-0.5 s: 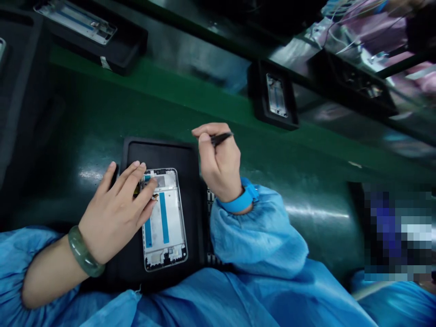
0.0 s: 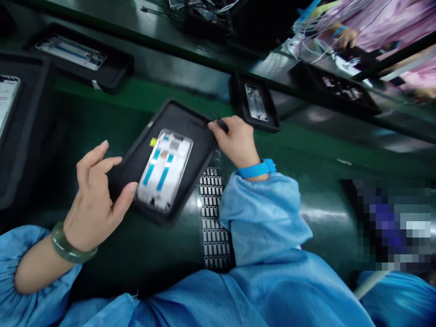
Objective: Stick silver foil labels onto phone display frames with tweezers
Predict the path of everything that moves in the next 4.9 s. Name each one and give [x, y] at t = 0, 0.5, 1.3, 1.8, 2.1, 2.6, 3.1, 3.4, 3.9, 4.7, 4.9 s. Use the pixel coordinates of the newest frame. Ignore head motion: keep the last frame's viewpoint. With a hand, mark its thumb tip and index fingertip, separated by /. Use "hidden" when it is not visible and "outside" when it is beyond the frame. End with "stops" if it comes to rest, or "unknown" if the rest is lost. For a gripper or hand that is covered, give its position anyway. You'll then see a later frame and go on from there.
black tweezers: [221, 124] [227, 138] [238, 163] [238, 161] [242, 160] [241, 161] [272, 151] [274, 126] [243, 112] [252, 187] [260, 249]
black foam tray: [167, 162] [145, 76] stops
phone display frame with blue strips: [164, 171] [137, 72] stops
black foam tray: [255, 102] [255, 102] [255, 102] [255, 102] [255, 102] [255, 102] [255, 102] [255, 102] [237, 87] [159, 243] [162, 238]
phone display frame with blue strips: [256, 103] [256, 103] [256, 103] [256, 103] [256, 103] [256, 103] [256, 103] [256, 103] [239, 85] [159, 250] [162, 239]
clear sheet of silver foil labels: [213, 212] [213, 212] [209, 217] [207, 215] [198, 217] [200, 216] [201, 218] [201, 218] [223, 202] [227, 176] [227, 176]
small silver foil label: hidden hidden hidden hidden hidden [213, 171] [243, 147] hidden hidden hidden hidden
left hand: [133, 187]/[123, 159] [134, 184]/[135, 165] [210, 181]/[210, 164] [209, 178]/[209, 166] [206, 175]/[207, 170] [206, 172]/[209, 168] [206, 174]/[211, 154] [203, 221]/[202, 212] [216, 225]/[226, 209] [132, 156]/[127, 140] [138, 175]/[136, 159]

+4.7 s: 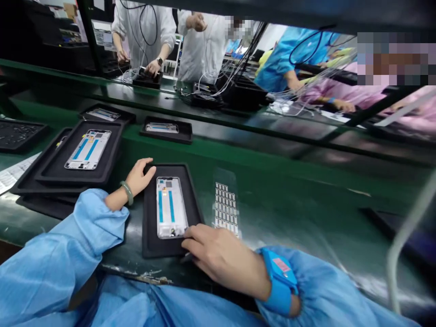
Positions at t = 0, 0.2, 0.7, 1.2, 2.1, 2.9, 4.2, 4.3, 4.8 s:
black tweezers: [226, 178] [222, 195] [186, 167] [186, 176] [187, 172] [184, 175] [190, 169] [194, 164] [186, 172]
black foam tray: [171, 209] [173, 222] [177, 216] stops
phone display frame with blue strips: [171, 207] [173, 218] [174, 212] [175, 217] stops
small silver foil label: hidden hidden [164, 175] [164, 179] [169, 184] [167, 186] [167, 186] [167, 186] hidden
left hand: [156, 168]/[154, 159] [158, 180]/[158, 171] [161, 182]/[162, 182] [162, 183]/[162, 187] [162, 194]/[163, 191] [162, 193]/[163, 191] [163, 195]/[167, 192] stops
right hand: [195, 246]/[187, 243] [206, 197]/[197, 204] [179, 167]/[181, 165] [174, 176]/[176, 175] [176, 173]/[179, 175] [173, 177]/[176, 178] [178, 171]/[180, 170] [181, 166]/[184, 165] [175, 174]/[177, 173]

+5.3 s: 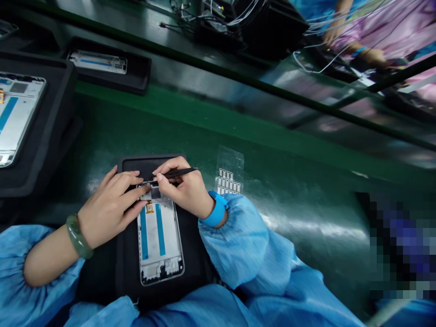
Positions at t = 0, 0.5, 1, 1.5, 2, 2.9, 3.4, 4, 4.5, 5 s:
black tweezers: [174, 174] [171, 177] [172, 177] [170, 176] [168, 179] [170, 173] [176, 171] [175, 174] [171, 178] [169, 192]
right hand: [158, 177]/[161, 175] [158, 178]/[159, 177] [156, 179]/[158, 177] [155, 178]/[156, 177] [152, 180]/[155, 178] [156, 175]/[158, 174] [158, 174]/[160, 173] [158, 176]/[159, 176] [155, 179]/[158, 178] [152, 188]/[152, 190]

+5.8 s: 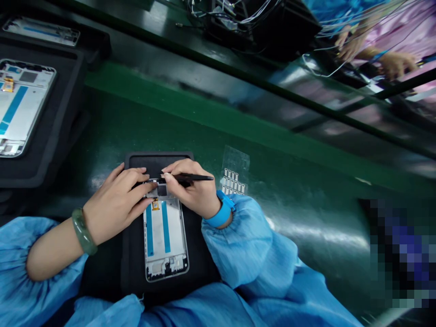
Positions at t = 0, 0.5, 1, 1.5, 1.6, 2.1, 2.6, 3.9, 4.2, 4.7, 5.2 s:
black tweezers: [187, 177] [182, 177] [183, 181] [179, 182] [179, 182] [179, 179] [181, 175] [192, 166] [190, 170] [183, 178] [186, 177]
left hand: [149, 198]/[155, 186] [148, 198]/[153, 186] [149, 198]/[153, 187] [149, 198]/[153, 187] [149, 198]/[152, 187] [149, 198]/[152, 187] [148, 198]/[152, 188] [148, 200]/[152, 188] [148, 200]/[150, 188] stops
right hand: [166, 177]/[169, 177] [163, 178]/[166, 177] [163, 180]/[166, 179] [162, 181]/[163, 181] [163, 180]/[164, 180] [161, 180]/[164, 179] [164, 177]/[166, 177] [169, 171]/[175, 162] [168, 174]/[173, 168] [166, 179]/[168, 178] [166, 176]/[170, 175]

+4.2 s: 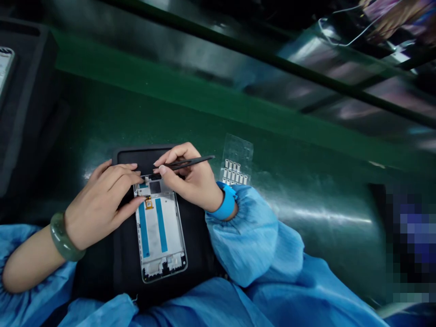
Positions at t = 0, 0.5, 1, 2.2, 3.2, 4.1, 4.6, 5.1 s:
black tweezers: [184, 163] [177, 173] [180, 172] [192, 159] [187, 155] [171, 159] [187, 151] [196, 144]
phone display frame with blue strips: [160, 227] [160, 227] [160, 227] [160, 227] [160, 227] [160, 227] [160, 227] [163, 237]
left hand: [141, 198]/[143, 184] [140, 198]/[141, 189] [142, 197]/[143, 188] [139, 178]/[138, 177] [138, 174]/[139, 176] [140, 180]/[139, 178] [143, 188]/[138, 188] [146, 184]/[143, 183]
right hand: [159, 170]/[165, 162] [158, 175]/[160, 174] [158, 172]/[162, 170] [165, 163]/[173, 161] [162, 157]/[170, 155] [151, 166]/[154, 162] [165, 152]/[174, 149] [186, 136]/[187, 140]

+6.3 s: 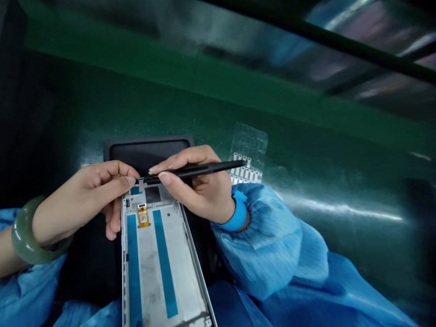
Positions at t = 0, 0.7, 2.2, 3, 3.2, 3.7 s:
black tweezers: [194, 171] [191, 200] [189, 215] [189, 170] [190, 170] [186, 168]
right hand: [159, 180]/[167, 166] [152, 196]/[157, 195] [154, 205]/[152, 206] [155, 182]/[165, 172] [156, 180]/[170, 171] [153, 181]/[160, 167]

